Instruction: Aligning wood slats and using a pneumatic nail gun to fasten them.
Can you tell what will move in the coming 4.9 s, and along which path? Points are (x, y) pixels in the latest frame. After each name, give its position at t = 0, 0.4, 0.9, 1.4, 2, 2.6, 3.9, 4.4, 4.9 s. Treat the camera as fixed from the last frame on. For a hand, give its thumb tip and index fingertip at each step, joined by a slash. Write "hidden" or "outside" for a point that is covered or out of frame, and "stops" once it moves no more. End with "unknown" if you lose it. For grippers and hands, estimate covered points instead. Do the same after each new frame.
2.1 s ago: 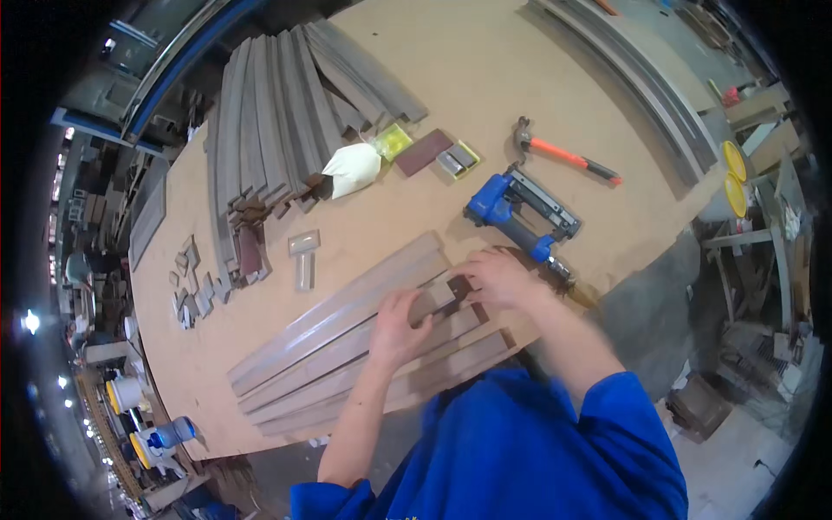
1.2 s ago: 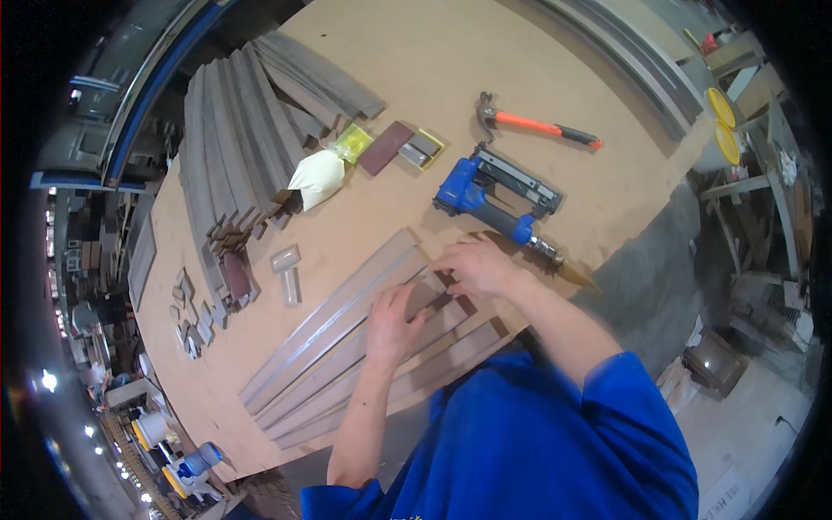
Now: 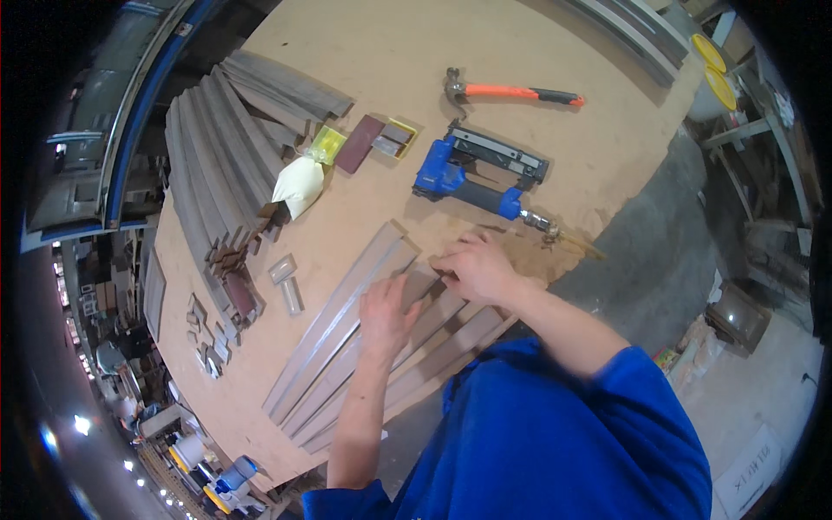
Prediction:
long wooden slat: (335, 329) (335, 329) (335, 329) (335, 329) (335, 329) (335, 329) (335, 329) (329, 330) (310, 341)
long wooden slat: (348, 354) (347, 352) (347, 355) (346, 357) (335, 368) stops
small glued wood block: (291, 296) (291, 296) (291, 296) (291, 296) (290, 291) (403, 337) (437, 264) (434, 235) (401, 248)
left hand: (418, 306)/(404, 277) (419, 304)/(406, 275) (419, 303)/(407, 275) (418, 301)/(405, 273) (326, 286)/(303, 285) (415, 342)/(405, 310) (385, 297)/(375, 278) (392, 281)/(374, 256) (353, 294)/(333, 269)
right hand: (451, 284)/(439, 272) (453, 282)/(443, 271) (450, 278)/(447, 270) (448, 274)/(444, 268) (481, 276)/(474, 266) (441, 331)/(416, 302) (469, 271)/(462, 236) (461, 246)/(456, 212) (427, 245)/(408, 227)

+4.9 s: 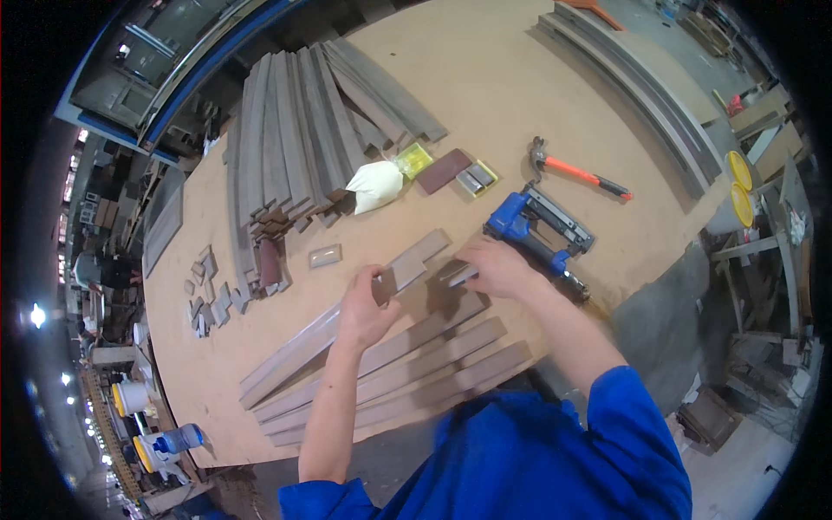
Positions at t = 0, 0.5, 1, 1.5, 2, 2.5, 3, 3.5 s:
long wooden slat: (330, 333) (349, 339) stops
left hand: (396, 300)/(383, 271) (428, 308)/(419, 282) stops
right hand: (473, 279)/(461, 258) (468, 284)/(455, 263) (465, 286)/(452, 265) (464, 286)/(452, 264) (464, 288)/(454, 267) (469, 291)/(460, 283) stops

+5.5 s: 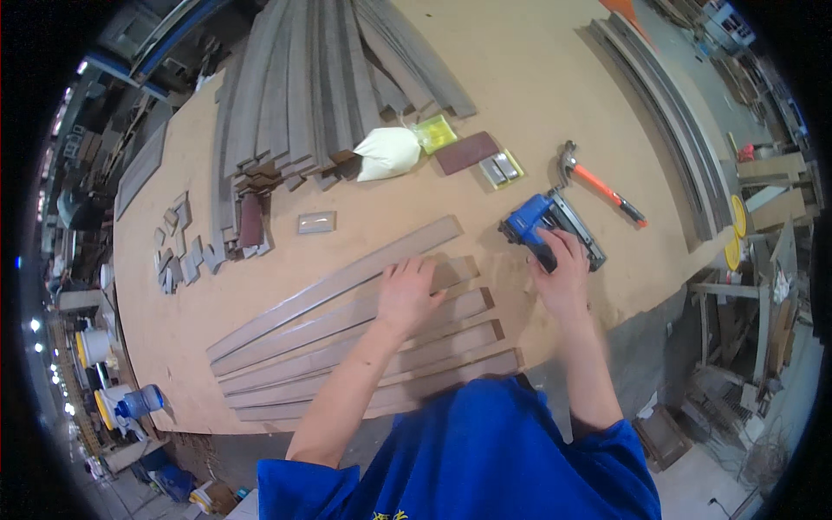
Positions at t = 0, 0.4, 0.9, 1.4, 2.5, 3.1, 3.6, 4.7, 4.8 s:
small glued wood block: (316, 224) (323, 221) (410, 268) (453, 289) (502, 218) (447, 231) (458, 228) hidden hidden
left hand: (442, 291)/(433, 263) (319, 241)/(313, 208) (390, 283)/(392, 253) (422, 290)/(423, 263) (426, 253)/(425, 223) (407, 262)/(399, 233) (427, 257)/(423, 227) (420, 258)/(416, 230) (422, 261)/(420, 228)
right hand: (537, 261)/(545, 233) (532, 279)/(537, 256) (432, 285)/(432, 246) (461, 313)/(465, 275) (515, 244)/(525, 213) (461, 245)/(445, 216) (462, 246)/(449, 217) (455, 252)/(457, 225) (457, 256)/(464, 234)

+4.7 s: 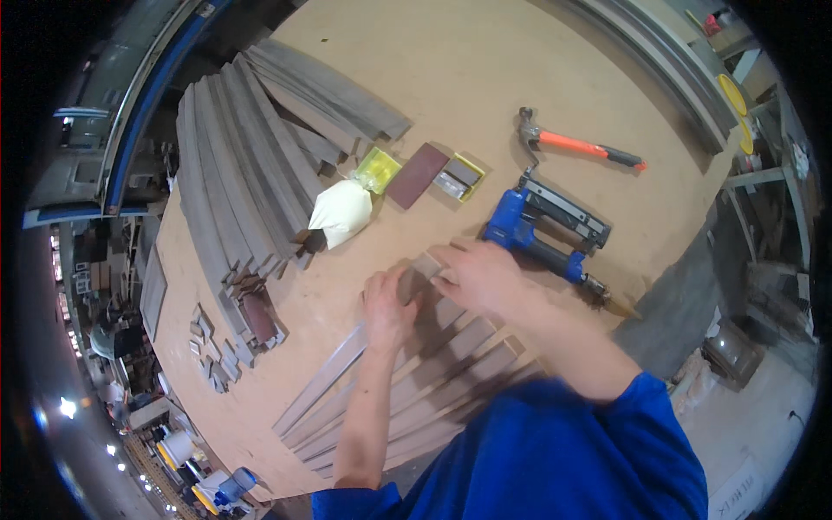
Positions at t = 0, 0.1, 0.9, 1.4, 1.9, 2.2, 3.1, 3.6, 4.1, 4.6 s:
blue pneumatic nail gun: (546, 230) (546, 230) (546, 230) (546, 230) (546, 230) (546, 230) (489, 244) (465, 249) (470, 256) (477, 258)
left hand: (419, 295)/(403, 271) (421, 297)/(406, 268) (419, 295)/(404, 266) (420, 293)/(403, 268) (416, 296)/(402, 268) (418, 292)/(400, 269) (432, 287)/(415, 264) (435, 287)/(417, 264) stops
right hand: (444, 285)/(437, 256) (448, 287)/(449, 260) (451, 285)/(447, 270) (449, 269)/(447, 264) (447, 273)/(445, 269) (450, 278)/(448, 273) (474, 245)/(459, 206) (441, 261)/(430, 231) (443, 270)/(431, 237) (452, 277)/(438, 243)

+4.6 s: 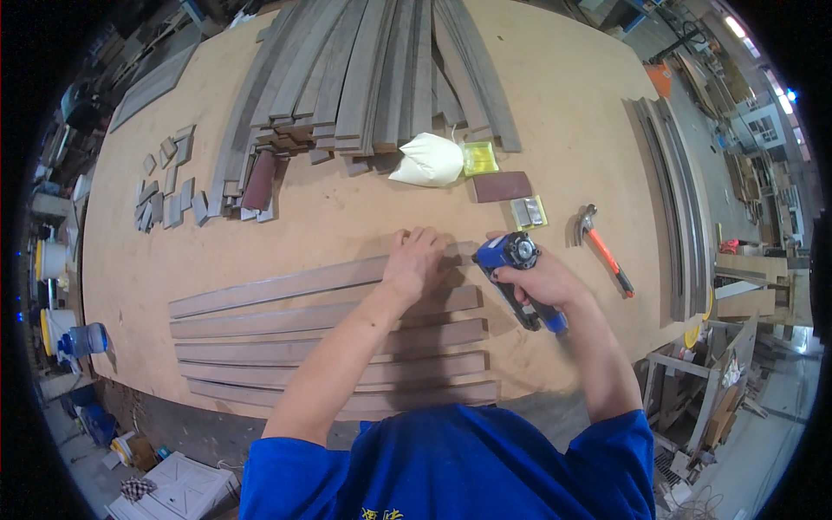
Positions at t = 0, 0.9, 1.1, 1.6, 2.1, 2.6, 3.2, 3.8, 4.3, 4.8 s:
blue pneumatic nail gun: (516, 274) (530, 279) (498, 271) (489, 263) (492, 273) (501, 281) (572, 302) (561, 307) (568, 303) (534, 323)
left hand: (441, 275)/(446, 244) (428, 273)/(427, 244) (433, 274)/(432, 244) (435, 275)/(431, 246) (435, 275)/(433, 244) (430, 275)/(431, 245) (446, 313)/(453, 279) (434, 310)/(437, 283) (440, 313)/(443, 285) (448, 317)/(450, 289)
right hand: (496, 274)/(490, 243) (511, 279)/(511, 245) (476, 276)/(469, 241) (464, 264)/(457, 236) (467, 276)/(462, 244) (474, 288)/(471, 245) (540, 307)/(572, 279) (460, 329)/(464, 308) (549, 307)/(581, 278) (526, 330)/(520, 288)

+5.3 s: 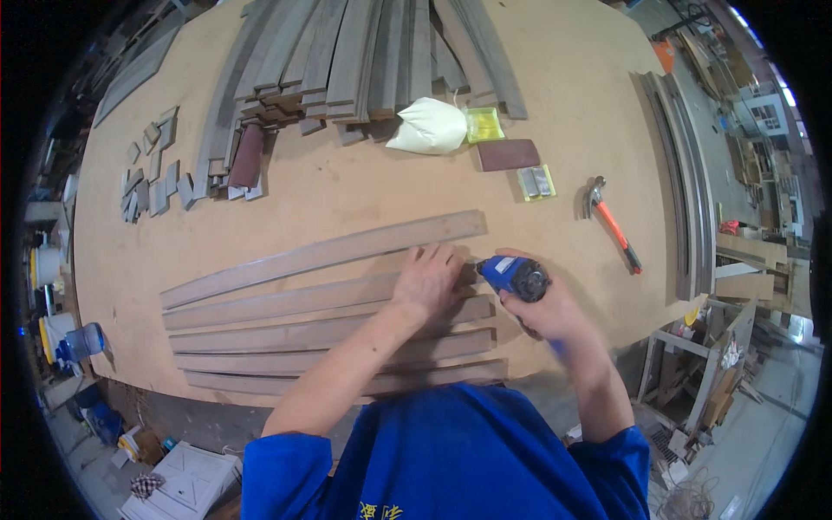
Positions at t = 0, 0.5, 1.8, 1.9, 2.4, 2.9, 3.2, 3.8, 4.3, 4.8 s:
blue pneumatic nail gun: (519, 286) (522, 296) (497, 299) (496, 299) (493, 295) (548, 323) (544, 296) (556, 285) stops
left hand: (462, 293)/(457, 264) (460, 292)/(462, 261) (440, 294)/(441, 260) (440, 293)/(441, 259) (441, 292)/(441, 266) (455, 328)/(459, 297) (446, 328)/(454, 297) (429, 326)/(435, 297) stops
right hand: (504, 302)/(501, 259) (506, 313)/(502, 270) (477, 320)/(472, 273) (477, 320)/(472, 274) (471, 316)/(470, 269) (532, 343)/(539, 300) (540, 311)/(570, 274) (476, 319)/(472, 292) (474, 323)/(472, 296) (476, 336)/(474, 312)

